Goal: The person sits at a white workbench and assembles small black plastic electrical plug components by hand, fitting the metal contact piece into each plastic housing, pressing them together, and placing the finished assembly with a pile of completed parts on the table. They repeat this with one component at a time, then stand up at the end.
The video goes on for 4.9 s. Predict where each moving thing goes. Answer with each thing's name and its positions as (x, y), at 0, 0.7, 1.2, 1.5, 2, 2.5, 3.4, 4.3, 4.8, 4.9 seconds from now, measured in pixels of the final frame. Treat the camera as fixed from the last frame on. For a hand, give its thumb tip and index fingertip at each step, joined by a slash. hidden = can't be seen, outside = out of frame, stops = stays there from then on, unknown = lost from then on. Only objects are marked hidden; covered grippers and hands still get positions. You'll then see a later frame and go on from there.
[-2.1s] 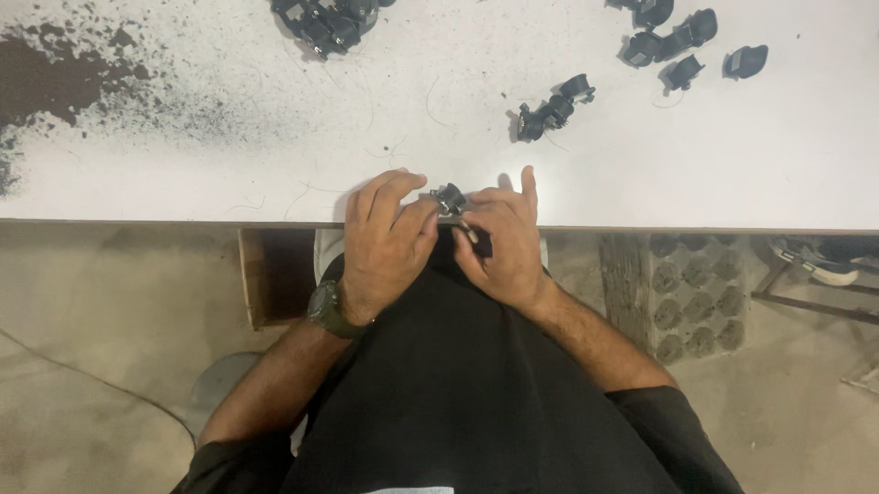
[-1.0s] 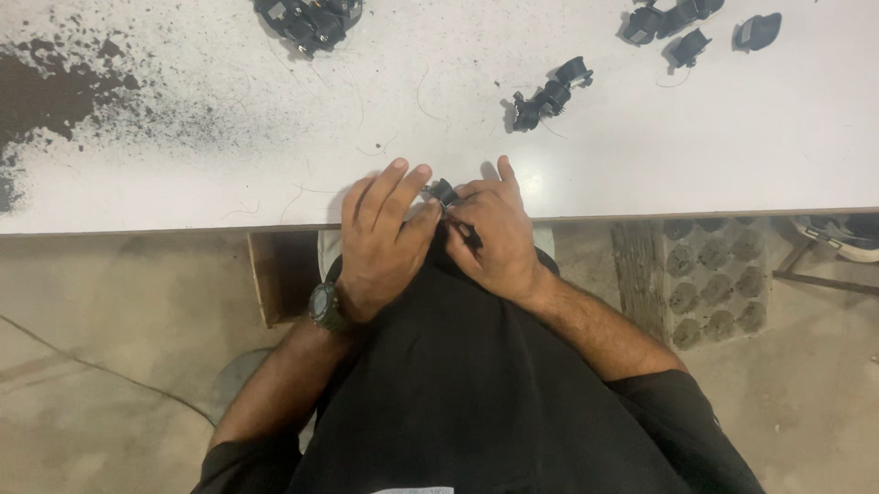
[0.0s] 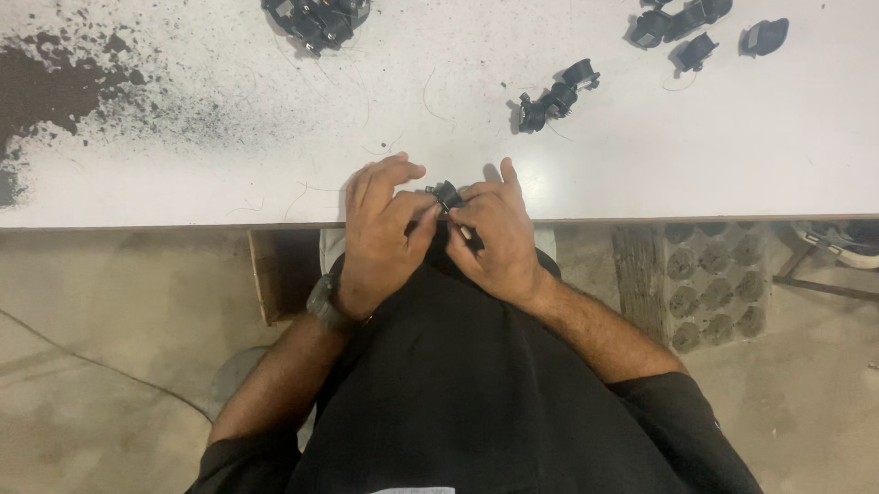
small blade tool with pale handle: (464, 232) (471, 225) (470, 227) (466, 227) (464, 225) (463, 229) (468, 224) (456, 187) (474, 183) (465, 221)
left hand: (432, 208)/(429, 202) (438, 209)/(432, 196) (428, 194)/(435, 184) (428, 206)/(427, 199) (426, 211)/(426, 203) (432, 208)/(427, 203) (430, 208)/(431, 200) (423, 208)/(420, 202) (423, 215)/(413, 215) (425, 216)/(414, 216)
right hand: (455, 225)/(455, 216) (466, 220)/(469, 211) (460, 221)/(460, 214) (457, 221)/(458, 212) (454, 221)/(455, 212) (453, 223)/(455, 214) (458, 215)/(456, 212) (447, 229)/(446, 197) (461, 222)/(455, 201) (458, 228)/(453, 214)

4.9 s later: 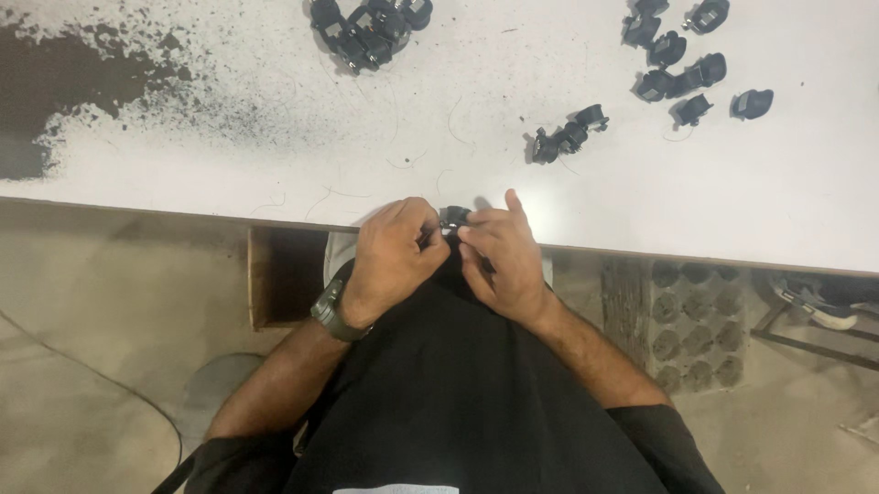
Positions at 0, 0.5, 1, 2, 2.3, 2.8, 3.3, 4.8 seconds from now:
black plastic coil component: (455, 218) (456, 221) (493, 177) (541, 113) stops
small blade tool with pale handle: (474, 239) (474, 250) (515, 207) (473, 189) (485, 196) (484, 244) (477, 249) (484, 195)
left hand: (436, 230)/(427, 229) (439, 231)/(430, 230) (411, 162)/(404, 151) (449, 232)/(447, 190) (458, 235)/(456, 222) (447, 231)/(445, 220) (442, 228)/(437, 231) (439, 222)/(438, 208)
right hand: (466, 245)/(464, 231) (465, 244)/(467, 234) (506, 204)/(508, 192) (456, 229)/(462, 199) (464, 233)/(476, 206) (479, 246)/(487, 227) (468, 243)/(472, 234) (463, 238)/(476, 200)

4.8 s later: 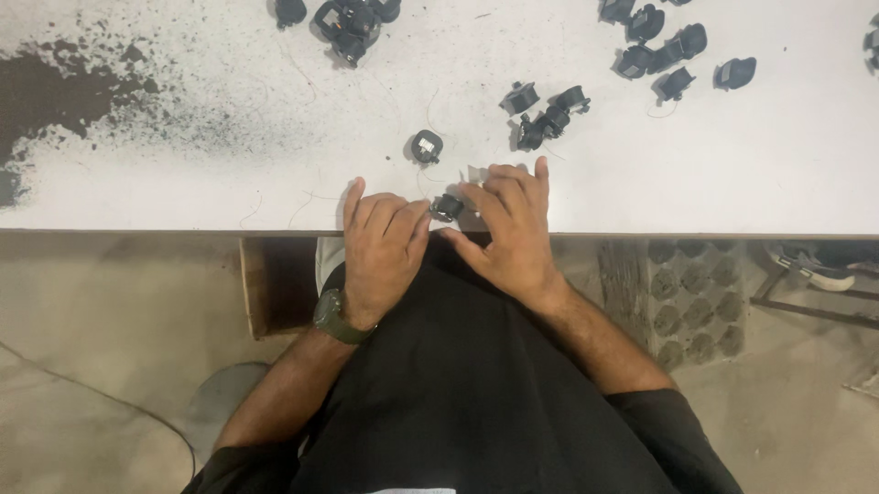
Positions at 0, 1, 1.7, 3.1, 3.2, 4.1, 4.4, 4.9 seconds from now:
black plastic coil component: (446, 207) (447, 220) (447, 220) (503, 117) stops
black plastic coil component: (427, 147) (427, 147) (427, 147) (424, 146) (433, 152) (463, 205) (463, 210) (459, 211)
small blade tool with pale handle: (470, 187) (461, 193) (464, 194) (524, 197) (523, 200) (489, 188) (487, 189) (479, 194)
left hand: (427, 218)/(424, 203) (421, 226)/(421, 220) (425, 229)/(419, 226) (437, 162)/(399, 159) (447, 157)/(424, 134) (439, 228)/(425, 185) (448, 222)/(452, 204) (444, 225)/(455, 207)
right hand: (452, 232)/(462, 192) (444, 240)/(451, 206) (450, 239)/(457, 207) (523, 194)/(524, 184) (524, 200)/(519, 190) (470, 224)/(481, 201) (469, 230)/(480, 208) (460, 230)/(472, 206)

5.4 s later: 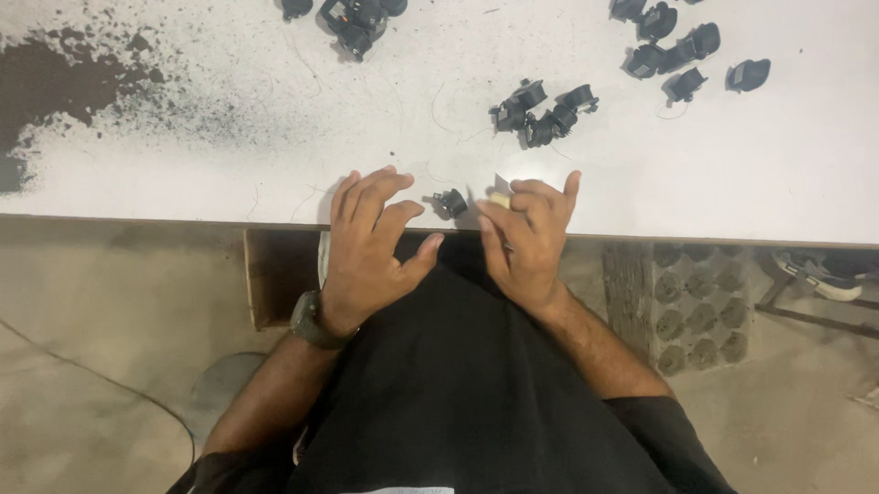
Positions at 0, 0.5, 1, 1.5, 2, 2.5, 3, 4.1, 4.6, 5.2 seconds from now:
small blade tool with pale handle: (497, 199) (471, 234) (467, 236) (465, 239) (461, 246) (460, 223) (468, 188) (473, 189) (467, 246) (468, 248)
left hand: (433, 240)/(419, 211) (436, 220)/(436, 210) (429, 222)/(428, 222) (434, 215)/(433, 207) (428, 220)/(430, 214) (421, 216)/(414, 209) (439, 200)/(435, 196) (426, 214)/(421, 217) (433, 217)/(432, 219) (436, 216)/(434, 218)
right hand: (477, 221)/(483, 202) (463, 230)/(466, 218) (459, 233)/(459, 226) (458, 233)/(458, 226) (456, 238)/(459, 235) (467, 232)/(462, 225) (450, 225)/(457, 196) (453, 233)/(461, 200) (456, 242)/(462, 230) (458, 243)/(462, 232)

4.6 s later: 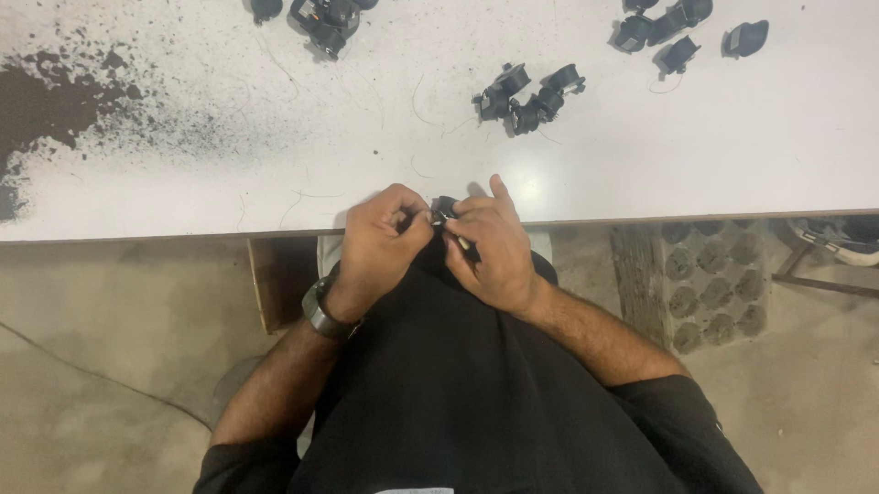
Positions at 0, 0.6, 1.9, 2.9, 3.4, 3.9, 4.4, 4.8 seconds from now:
black plastic coil component: (444, 210) (445, 210) (508, 126) stops
black plastic coil component: hidden hidden (374, 122) (436, 196) stops
small blade tool with pale handle: (461, 240) (463, 242) (467, 179) (459, 224) (457, 226) stops
left hand: (425, 213)/(423, 216) (428, 212)/(426, 214) (376, 137)/(364, 120) (421, 211)/(413, 202) (425, 217)/(419, 197) (426, 215)/(422, 210) (422, 210)/(418, 203) (419, 211)/(418, 205)
right hand: (450, 237)/(454, 224) (453, 237)/(455, 227) (472, 201)/(460, 189) (452, 224)/(454, 206) (450, 223)/(452, 209) (446, 225)/(444, 214) (446, 223)/(444, 216) (449, 222)/(447, 221)

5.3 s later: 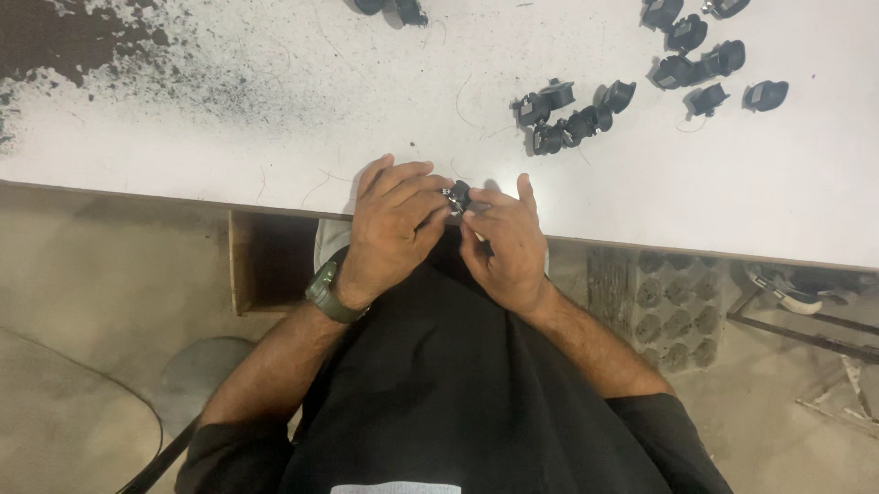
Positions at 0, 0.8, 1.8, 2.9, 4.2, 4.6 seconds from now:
black plastic coil component: (457, 196) (455, 195) (466, 205) (499, 158) (558, 134) (558, 134)
black plastic coil component: hidden hidden hidden hidden (460, 177) (476, 195)
small blade tool with pale handle: (478, 235) (476, 178) (481, 240) (512, 192) (491, 164) (495, 178)
left hand: (445, 211)/(443, 205) (429, 200)/(428, 191) (450, 214)/(441, 211) (454, 186)/(442, 182) (472, 198)/(452, 182) (458, 202)/(471, 180)
right hand: (469, 221)/(469, 220) (453, 216)/(466, 188) (469, 236)/(477, 222) (501, 184)/(502, 175) (474, 217)/(480, 175) (469, 215)/(489, 188)

